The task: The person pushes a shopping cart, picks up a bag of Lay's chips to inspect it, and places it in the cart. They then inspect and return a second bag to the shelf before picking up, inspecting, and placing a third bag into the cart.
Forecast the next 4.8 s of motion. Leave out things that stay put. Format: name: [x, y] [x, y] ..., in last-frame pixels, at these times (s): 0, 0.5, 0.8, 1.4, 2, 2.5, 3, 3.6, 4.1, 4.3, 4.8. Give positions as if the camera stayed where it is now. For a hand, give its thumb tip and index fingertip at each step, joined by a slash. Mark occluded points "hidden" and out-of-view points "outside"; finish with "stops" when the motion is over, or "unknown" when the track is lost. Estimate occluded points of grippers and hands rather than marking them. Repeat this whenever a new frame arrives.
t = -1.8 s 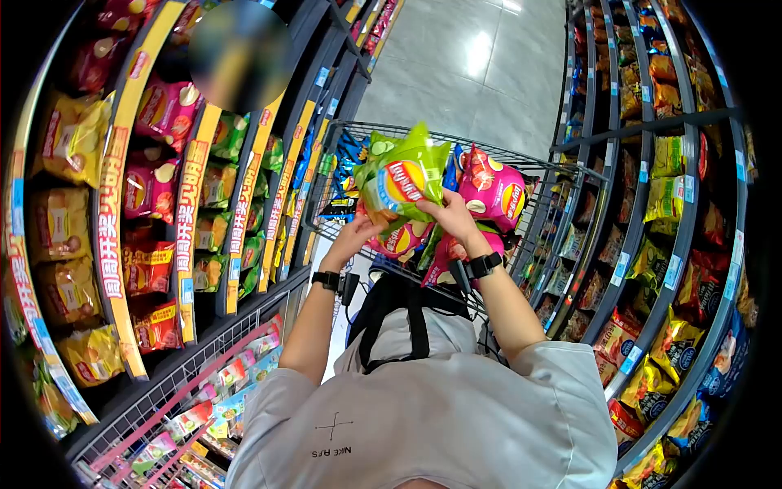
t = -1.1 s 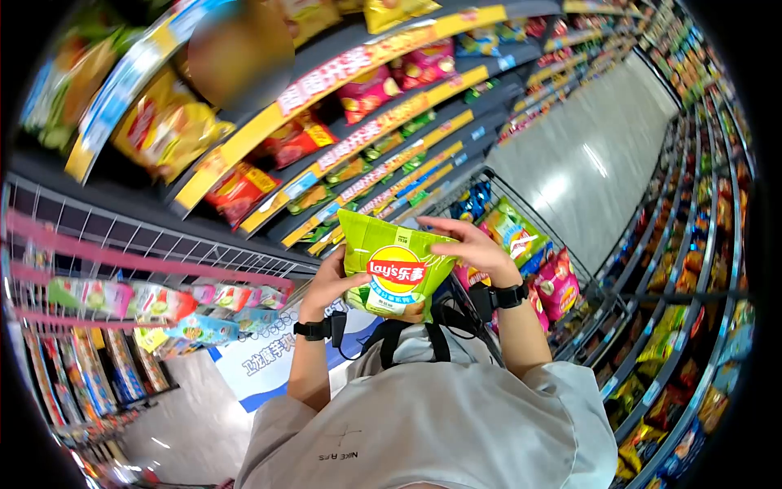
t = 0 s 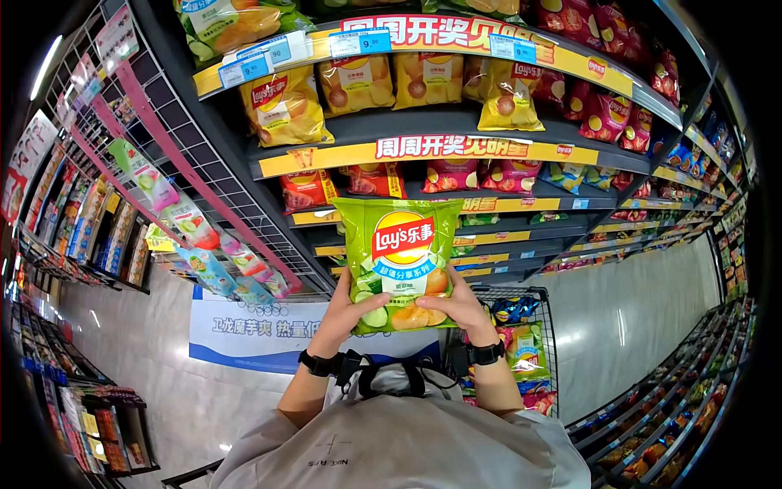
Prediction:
green Lay's chip bag: [398, 263] [385, 253] [387, 269] [365, 253] [359, 261] [375, 250] [341, 250] [364, 259] [365, 259] [367, 258] [369, 267]
left hand: [388, 293]/[369, 256] [385, 304]/[349, 253] [368, 328]/[352, 264] [310, 298]/[318, 254] [332, 283]/[330, 264] [341, 301]/[331, 267] [347, 300]/[323, 259] [338, 291]/[332, 263] [329, 284]/[323, 263] [329, 287]/[324, 268] [328, 289]/[320, 270]
right hand: [418, 299]/[431, 258] [431, 283]/[420, 256] [407, 280]/[409, 251] [395, 270]/[400, 255] [396, 278]/[398, 256] [396, 270]/[398, 254] [378, 299]/[373, 274] [415, 282]/[412, 263] [402, 282]/[405, 260] [399, 286]/[401, 262] [408, 287]/[408, 256]

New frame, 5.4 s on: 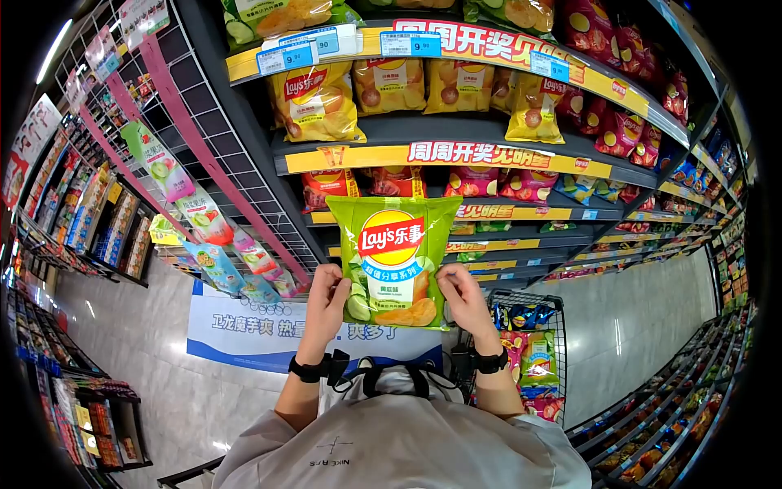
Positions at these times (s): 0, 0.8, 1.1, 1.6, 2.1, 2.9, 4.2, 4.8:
green Lay's chip bag: [393, 260] [394, 260] [392, 265] [407, 269] [403, 245] outside outside outside
left hand: [348, 278]/[343, 273] [310, 263]/[352, 258] [317, 266]/[359, 265] [356, 295]/[360, 280] [365, 269]/[342, 262] outside outside outside
right hand: [441, 279]/[439, 270] [463, 268]/[443, 263] [456, 268]/[434, 266] [439, 286]/[435, 280] [434, 269]/[455, 245] outside outside outside

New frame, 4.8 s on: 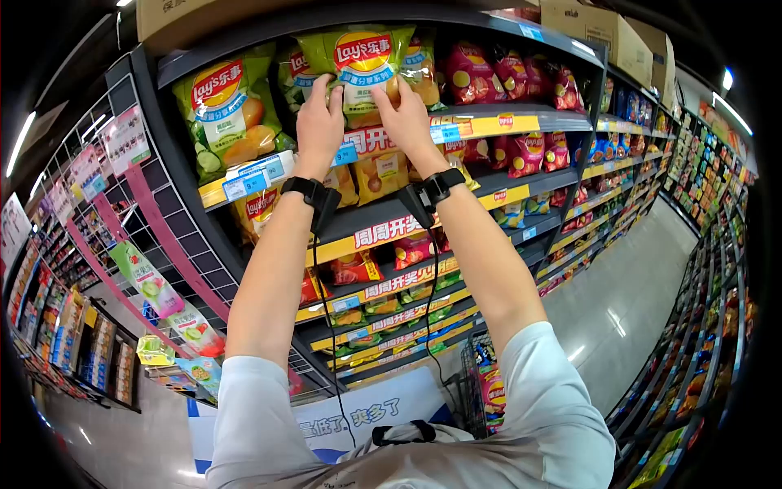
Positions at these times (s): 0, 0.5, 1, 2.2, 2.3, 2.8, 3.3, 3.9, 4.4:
green Lay's chip bag: [358, 71] [328, 76] [327, 78] [321, 84] stops
wire shopping cart: [485, 385] [485, 385] [485, 385] [533, 411] [530, 412] [544, 409] [569, 389] [588, 367] [599, 356]
left hand: [340, 85]/[330, 73] [307, 83]/[294, 78] [325, 114]/[304, 92] [479, 412]/[490, 400] [481, 411]/[492, 397] [505, 415]/[505, 402] [520, 389]/[529, 376] [536, 361]/[541, 358] [561, 342]/[568, 333]
right hand: [373, 88]/[394, 73] [344, 83]/[360, 72] [352, 108]/[373, 79] [494, 478]/[504, 475] [493, 487]/[501, 482] [508, 482]/[515, 474] [545, 464]/[551, 454] [580, 419]/[590, 414] [600, 394]/[600, 398]

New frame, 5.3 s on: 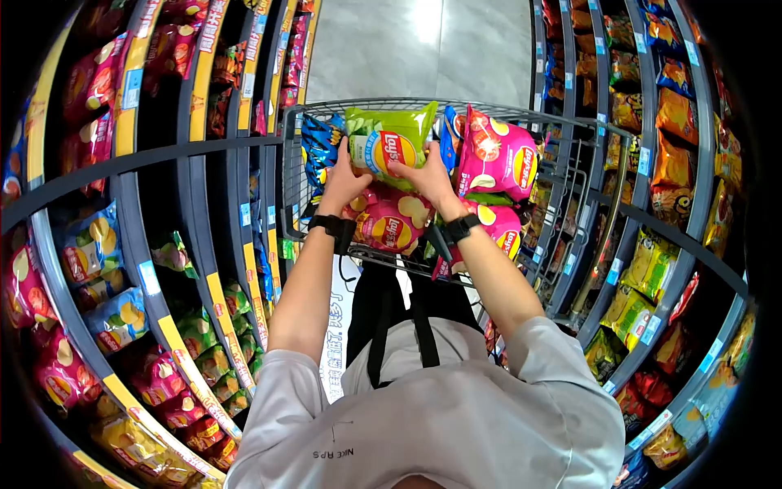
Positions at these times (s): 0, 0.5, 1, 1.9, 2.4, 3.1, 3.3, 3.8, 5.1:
green Lay's chip bag: [390, 144] [366, 178] [290, 343] [241, 414] [239, 410] [234, 416] [232, 418] [236, 409] [234, 415]
left hand: [369, 172]/[343, 134] [311, 237]/[249, 196] [272, 414]/[243, 383] [260, 475]/[240, 465] [255, 474]/[238, 463] [249, 478]/[237, 467] [248, 472]/[237, 465] [251, 473]/[237, 463] [255, 475]/[239, 468]
right hand: [394, 160]/[420, 142] [382, 213]/[400, 173] [273, 406]/[238, 374] [255, 465]/[232, 447] [253, 461]/[229, 445] [241, 468]/[224, 456] [244, 468]/[236, 463] [237, 461]/[219, 445] [236, 465]/[220, 452]

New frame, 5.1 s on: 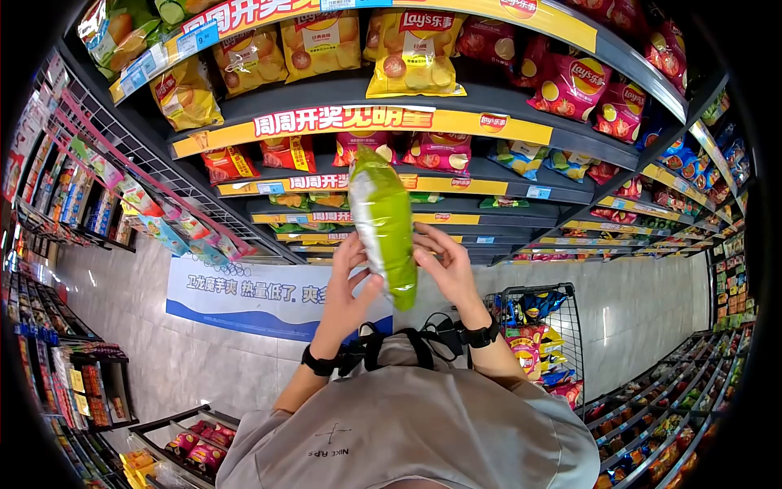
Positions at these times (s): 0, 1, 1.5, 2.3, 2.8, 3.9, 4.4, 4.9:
green Lay's chip bag: [384, 229] [400, 243] [401, 245] [391, 247] [400, 257] [398, 260] [385, 242] [380, 238]
left hand: [382, 275]/[354, 232] [368, 267]/[360, 237] [368, 268]/[362, 238] [357, 257]/[353, 235] [342, 258]/[337, 245] [328, 256]/[343, 252] [358, 267]/[353, 238] [357, 255]/[351, 234]
right hand: [415, 250]/[417, 221] [434, 245]/[425, 235] [432, 254]/[426, 244] [427, 263]/[422, 240] [436, 246]/[455, 204] [443, 253]/[438, 225] [418, 277]/[442, 211] [405, 270]/[411, 224]

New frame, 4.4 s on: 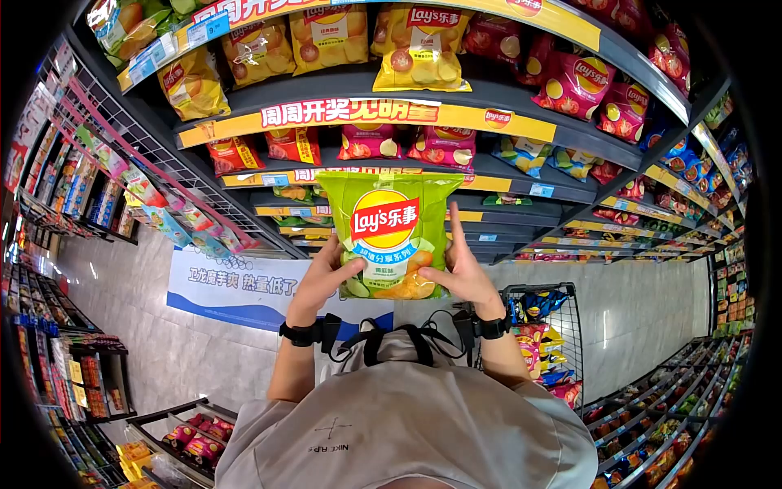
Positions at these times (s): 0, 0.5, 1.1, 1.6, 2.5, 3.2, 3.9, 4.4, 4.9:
green Lay's chip bag: [389, 233] [384, 230] [370, 24] outside outside outside hidden hidden hidden
pink Lay's chip bag: hidden hidden hidden hidden hidden [520, 415] [520, 415] [521, 418] [564, 404]
left hand: [361, 257]/[357, 229] [361, 246]/[356, 225] [313, 91]/[277, 39] outside outside [481, 164]/[475, 142] [575, 379]/[576, 367] [520, 409]/[526, 394] [565, 405]/[566, 380]
right hand: [421, 268]/[446, 204] [409, 261]/[415, 216] [428, 85]/[438, 39] outside outside [488, 232]/[503, 211] [568, 407]/[568, 406] [526, 433]/[526, 436] [578, 412]/[573, 410]

